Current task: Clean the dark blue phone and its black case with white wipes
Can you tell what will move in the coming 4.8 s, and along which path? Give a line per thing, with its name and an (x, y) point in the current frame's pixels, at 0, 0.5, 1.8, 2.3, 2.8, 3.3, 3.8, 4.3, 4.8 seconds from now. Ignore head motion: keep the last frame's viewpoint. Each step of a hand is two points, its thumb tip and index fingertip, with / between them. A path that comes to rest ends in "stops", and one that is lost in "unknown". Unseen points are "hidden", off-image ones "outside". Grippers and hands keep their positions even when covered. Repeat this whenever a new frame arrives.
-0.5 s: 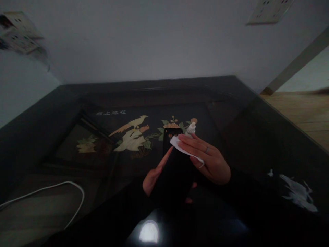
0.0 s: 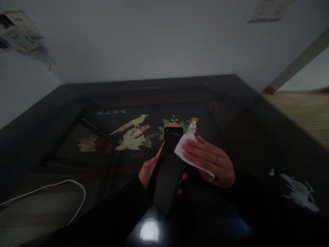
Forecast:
dark blue smartphone: (168, 173) (169, 168) (173, 174) (173, 174) (176, 166) (173, 165) (169, 164) (167, 163) (163, 164)
white wipe: (189, 151) (173, 187) (178, 149) (175, 158) (165, 180) (183, 144) (171, 186) (172, 188) (198, 158)
left hand: (157, 158)/(169, 146) (157, 157)/(168, 144) (158, 154)/(173, 147) (164, 153)/(174, 150) (157, 151)/(170, 146) stops
right hand: (197, 173)/(182, 160) (187, 192)/(173, 186) (181, 172)/(170, 161) (181, 174)/(170, 162) (175, 188)/(162, 179) (183, 171)/(172, 160) (185, 200)/(169, 186) (186, 199)/(170, 187) (204, 155)/(189, 148)

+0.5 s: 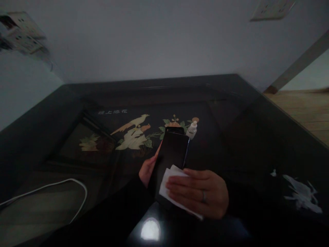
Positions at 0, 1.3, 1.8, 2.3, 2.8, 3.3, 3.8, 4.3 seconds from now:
dark blue smartphone: (170, 167) (174, 173) (173, 174) (176, 166) (174, 165) (169, 163) (168, 163) (164, 164)
white wipe: (174, 187) (179, 149) (175, 157) (166, 180) (183, 144) (172, 186) (173, 188) (198, 157)
left hand: (158, 157)/(168, 144) (159, 154)/(173, 147) (165, 153)/(174, 149) (157, 151)/(170, 145) (155, 151)/(167, 143) (156, 152)/(166, 143) (157, 152)/(164, 142) unknown
right hand: (188, 191)/(174, 186) (182, 171)/(170, 160) (181, 174)/(170, 161) (175, 188)/(163, 178) (184, 171)/(173, 160) (185, 199)/(170, 186) (186, 199)/(170, 186) (205, 154)/(190, 147)

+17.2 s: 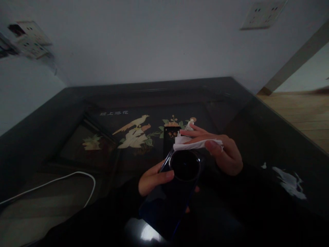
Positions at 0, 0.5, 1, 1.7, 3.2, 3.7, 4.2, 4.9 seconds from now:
dark blue smartphone: (173, 190) (172, 185) (163, 167) (171, 161) (165, 168) (165, 168) (168, 166) (171, 165)
white wipe: (192, 143) (191, 141) (183, 151) (187, 134) (171, 146) (172, 153) (181, 139) (201, 131)
left hand: (176, 173)/(190, 163) (173, 173)/(185, 158) (151, 141)/(178, 144) (158, 140)/(173, 137) (156, 139)/(167, 136) (164, 141)/(176, 138) unknown
right hand: (205, 144)/(183, 146) (206, 140)/(184, 142) (192, 166)/(176, 151) (193, 138)/(181, 126) (179, 161)/(165, 147) (178, 164)/(164, 151) (182, 156)/(170, 142) (211, 128)/(195, 127)

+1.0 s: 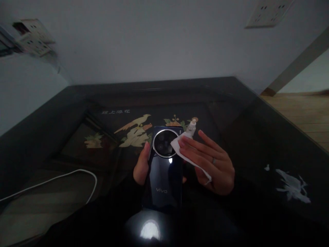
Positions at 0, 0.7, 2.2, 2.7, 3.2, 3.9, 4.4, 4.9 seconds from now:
dark blue smartphone: (164, 167) (172, 161) (167, 168) (167, 168) (169, 167) (172, 165) (173, 159) (174, 159)
white wipe: (186, 151) (189, 134) (173, 146) (174, 153) (183, 139) (203, 132) (192, 143) (191, 137)
left hand: (153, 140)/(180, 144) (159, 140)/(174, 137) (158, 139)/(168, 135) (166, 141)/(178, 138) unknown
right hand: (195, 166)/(178, 151) (195, 139)/(183, 126) (180, 161)/(167, 147) (179, 165)/(166, 151) (184, 156)/(171, 142) (214, 128)/(198, 127) (188, 152)/(187, 139) (195, 145)/(187, 141)

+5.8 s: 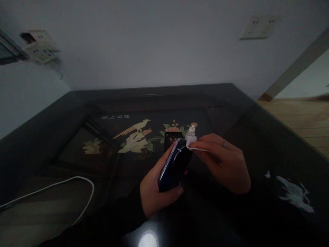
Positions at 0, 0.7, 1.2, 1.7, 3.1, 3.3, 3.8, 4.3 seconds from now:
dark blue smartphone: (174, 168) (174, 175) (172, 175) (174, 175) hidden (170, 216) (174, 198) (172, 196)
white wipe: (192, 143) (182, 154) (203, 138) (187, 149) (188, 205) (199, 225) (195, 154) (191, 156)
left hand: (186, 188)/(174, 144) (188, 196)/(181, 154) (185, 192)/(175, 147) (188, 198)/(178, 150) unknown
right hand: (197, 148)/(189, 148) (188, 169)/(180, 165) (208, 142)/(202, 140) (194, 159)/(183, 158) (194, 233)/(188, 234) (213, 243)/(207, 245) (203, 158)/(195, 154) (196, 167)/(188, 164)

